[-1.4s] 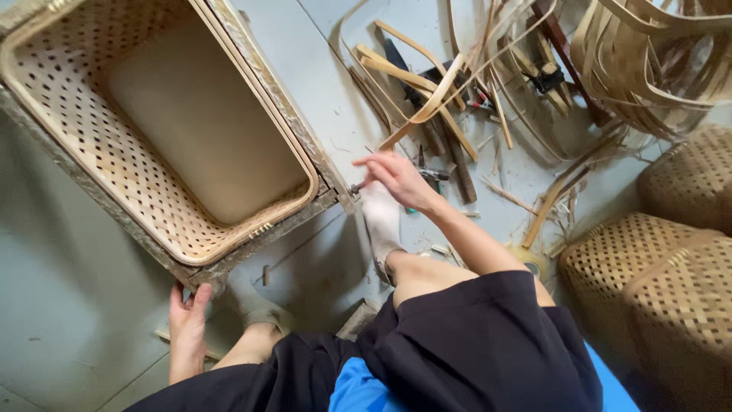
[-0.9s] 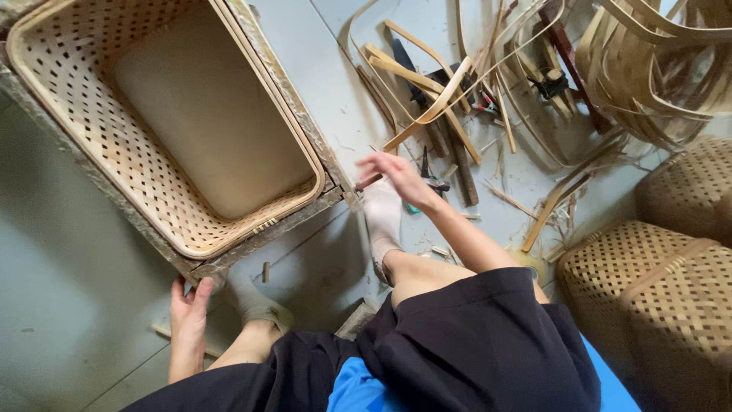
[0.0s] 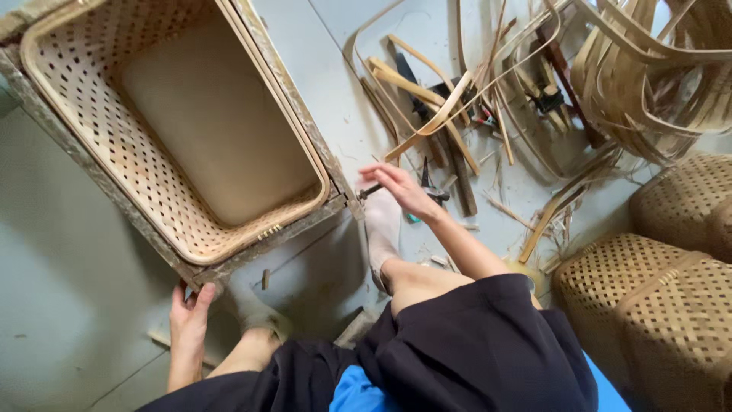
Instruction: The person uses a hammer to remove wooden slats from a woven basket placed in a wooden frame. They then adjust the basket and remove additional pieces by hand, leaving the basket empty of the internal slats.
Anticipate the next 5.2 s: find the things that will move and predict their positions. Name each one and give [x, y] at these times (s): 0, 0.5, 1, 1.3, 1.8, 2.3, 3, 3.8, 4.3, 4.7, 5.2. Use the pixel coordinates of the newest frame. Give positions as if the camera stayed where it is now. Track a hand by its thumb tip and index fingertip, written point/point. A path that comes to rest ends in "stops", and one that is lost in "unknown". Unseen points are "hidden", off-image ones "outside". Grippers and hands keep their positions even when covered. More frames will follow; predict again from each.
rectangular woven bamboo basket: [180, 124] [180, 124] [188, 123] [193, 121] [204, 129] [183, 127] [184, 121] [190, 122] [188, 122] [181, 129] [191, 128]
worn wooden mold frame: [183, 137] [187, 141] [187, 139] [191, 139] [202, 145] [185, 143] [181, 140] [160, 161] [160, 161] [160, 161] [203, 164]
left hand: [210, 286]/[194, 273] [212, 287]/[194, 271] [226, 282]/[202, 260] [229, 275]/[203, 258] [224, 286]/[196, 269] [232, 270]/[189, 232] [275, 222]/[273, 208] [138, 194]/[92, 160] [134, 191]/[88, 157] [138, 199]/[100, 159] [129, 194]/[86, 154]
right hand: [382, 170]/[364, 177] [378, 173]/[364, 179] [354, 219]/[352, 165] [352, 212]/[350, 169] [353, 214]/[347, 168] [352, 213]/[351, 183] [353, 212]/[347, 176] [306, 128]/[278, 67] [301, 130]/[271, 61] [307, 136]/[268, 77] [308, 271]/[271, 277]

